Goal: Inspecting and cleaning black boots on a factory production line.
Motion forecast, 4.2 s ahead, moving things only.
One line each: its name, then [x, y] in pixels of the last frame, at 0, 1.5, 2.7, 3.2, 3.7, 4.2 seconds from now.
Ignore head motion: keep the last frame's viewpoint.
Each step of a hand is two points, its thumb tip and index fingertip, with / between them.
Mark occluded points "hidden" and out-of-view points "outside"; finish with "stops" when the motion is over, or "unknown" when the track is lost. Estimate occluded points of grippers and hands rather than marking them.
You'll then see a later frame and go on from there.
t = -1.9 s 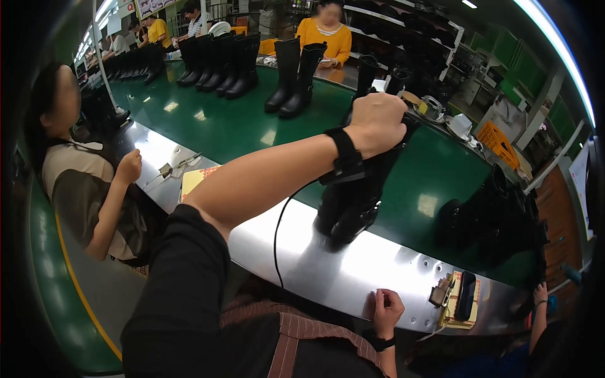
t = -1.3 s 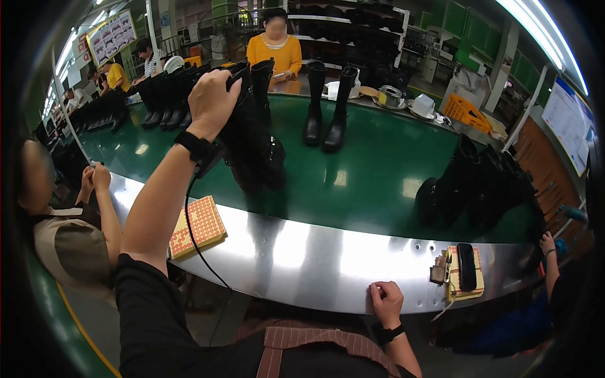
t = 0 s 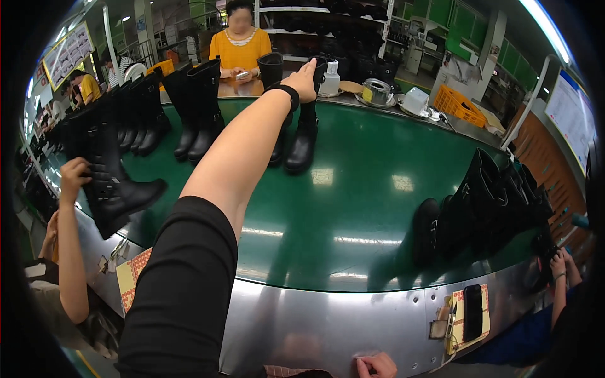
tall black buckled boot: [305, 128] outside outside outside [330, 322] [351, 266]
left hand: [307, 92]/[313, 59] [349, 320]/[355, 270] [353, 337]/[441, 254] [387, 376]/[400, 284] [303, 370]/[290, 310] [302, 330]/[296, 286]
right hand: [361, 361]/[362, 359] [386, 358]/[396, 301] [384, 339]/[399, 307] [415, 339]/[385, 312] [442, 202]/[406, 210] [406, 337]/[409, 320]

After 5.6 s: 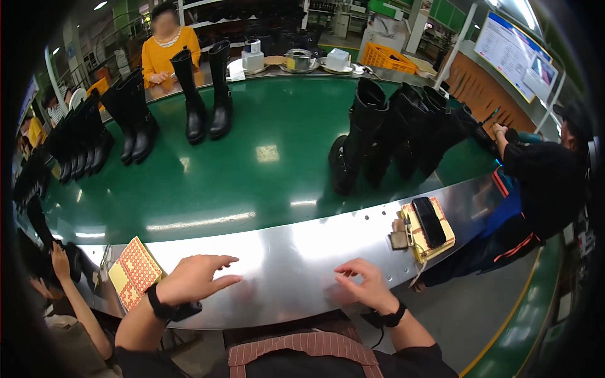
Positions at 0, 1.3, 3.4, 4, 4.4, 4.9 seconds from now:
quilted tall black boot: [359, 135] [342, 138] [185, 245] [194, 291] [189, 233] [187, 223]
left hand: [240, 280]/[234, 262] [184, 286]/[185, 277] [170, 316]/[185, 286] outside/[185, 369] [245, 306]/[223, 276] [238, 293]/[231, 278]
right hand: [337, 278]/[339, 272] [349, 99]/[370, 85] [231, 247]/[229, 204] [235, 221]/[238, 239] [267, 268]/[263, 262] [241, 273]/[247, 286]

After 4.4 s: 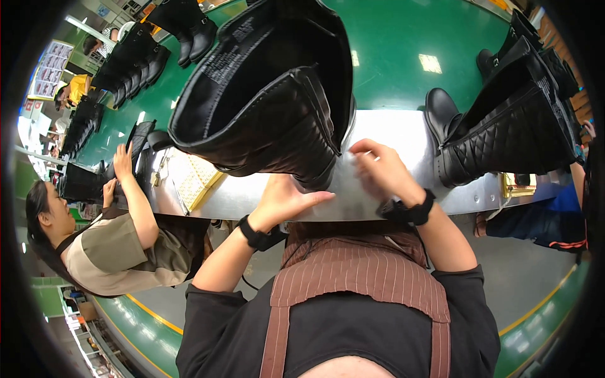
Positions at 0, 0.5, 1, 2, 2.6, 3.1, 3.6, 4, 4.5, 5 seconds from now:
quilted tall black boot: [274, 104] [271, 95] [272, 91] [305, 65] [295, 99] [286, 138] [301, 142] [296, 123] [291, 112] [289, 111]
small metal thread snips: hidden hidden hidden hidden hidden hidden [403, 182] [346, 164] [331, 149] [333, 137]
left hand: [327, 193]/[307, 155] [321, 178]/[315, 159] [321, 175]/[313, 156] [292, 91]/[290, 69] [225, 98]/[218, 63] [250, 131]/[228, 104] [274, 161]/[286, 149] [277, 162]/[287, 147] [280, 155]/[284, 143] [290, 153]/[284, 136]
right hand: [359, 153]/[354, 146] [328, 155]/[332, 172] [319, 96]/[312, 130] [321, 111]/[312, 118] [520, 161]/[518, 163] [528, 165]/[529, 163] [414, 179]/[389, 181] [344, 183]/[336, 172] [321, 172]/[327, 151] [321, 154]/[328, 136]

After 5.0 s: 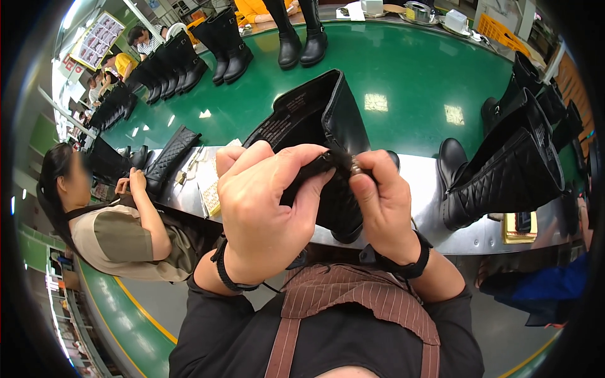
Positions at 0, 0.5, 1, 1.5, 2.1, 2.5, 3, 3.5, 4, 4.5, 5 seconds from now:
quilted tall black boot: [326, 140] [322, 150] [331, 164] [306, 160] [303, 153] [278, 136] [254, 145] stops
quilted tall black boot: [496, 170] [496, 170] [496, 170] [496, 170] [496, 170] [496, 170] [501, 172] [485, 188] [469, 146] [471, 148] [467, 143]
left hand: [320, 173]/[320, 157] [282, 142]/[286, 117] [310, 152]/[307, 126] [292, 180]/[144, 179] [340, 225]/[339, 190] [326, 202]/[322, 180] [279, 207]/[262, 201] [453, 171]/[442, 140] [416, 172]/[413, 140] [410, 208]/[403, 212] [428, 178]/[417, 204]
right hand: [343, 178]/[351, 166] [561, 231]/[559, 224] [515, 195]/[522, 195] [386, 198]/[393, 184] [333, 167]/[343, 185] [314, 170]/[308, 179] [547, 213]/[550, 170] [517, 247]/[515, 243] [485, 184]/[548, 148] [423, 217]/[434, 196] [417, 216]/[422, 201]

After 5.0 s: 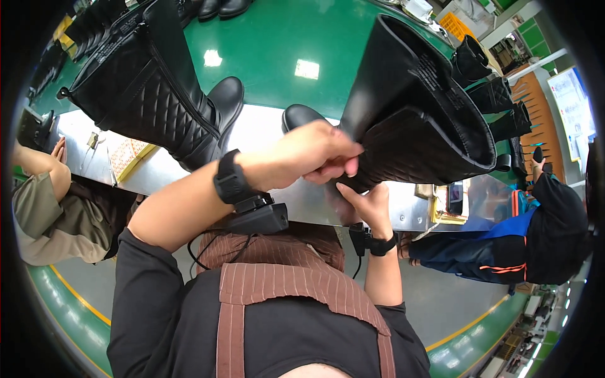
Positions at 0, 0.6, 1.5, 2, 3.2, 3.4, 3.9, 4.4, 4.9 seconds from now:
quilted tall black boot: [151, 94] [151, 94] [151, 94] [151, 94] [197, 122] [204, 124] [209, 149] [337, 176] [347, 71]
quilted tall black boot: [406, 118] [415, 123] [408, 119] [399, 118] [363, 145] [368, 146] [346, 166] [370, 120] [349, 139]
left hand: [361, 146]/[346, 174] [373, 113]/[380, 55] [392, 132]/[373, 151] [328, 124]/[314, 149] [235, 152]/[250, 138] [236, 159]/[252, 141] [271, 168]/[275, 154] [253, 155]/[248, 99] [244, 90]/[278, 89]
right hand: [342, 186]/[348, 170] [341, 191]/[347, 174] [338, 189]/[348, 171] [333, 185]/[341, 173] [334, 172]/[314, 156] [335, 176]/[312, 161] [298, 174]/[302, 139] [336, 138]/[320, 127] [348, 115]/[319, 106]

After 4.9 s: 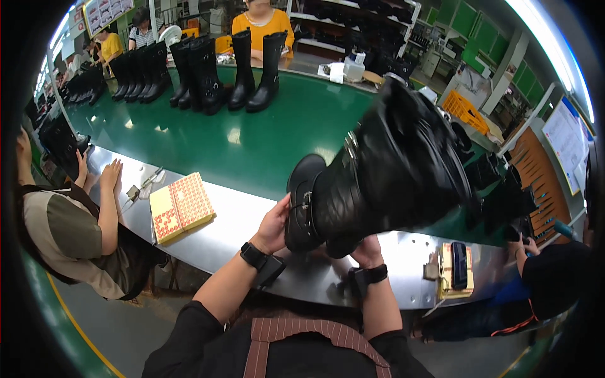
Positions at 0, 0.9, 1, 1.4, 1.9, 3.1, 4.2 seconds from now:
quilted tall black boot: [364, 180] [305, 155] [304, 156] [305, 154] [304, 156] [346, 189] [384, 102]
quilted tall black boot: [364, 236] [358, 157] [356, 158] [357, 155] [358, 159] [359, 237] [396, 105]
left hand: [283, 194]/[310, 196] [275, 199]/[288, 194] [274, 198]/[286, 193] [275, 194]/[286, 190] [275, 197]/[283, 190] [281, 206]/[301, 202] [273, 214]/[274, 215]
right hand: [364, 218]/[342, 211] [364, 217]/[351, 208] [363, 216]/[351, 206] [365, 213]/[353, 205] [365, 215]/[353, 206] [336, 258]/[348, 223] [353, 134]/[365, 125]

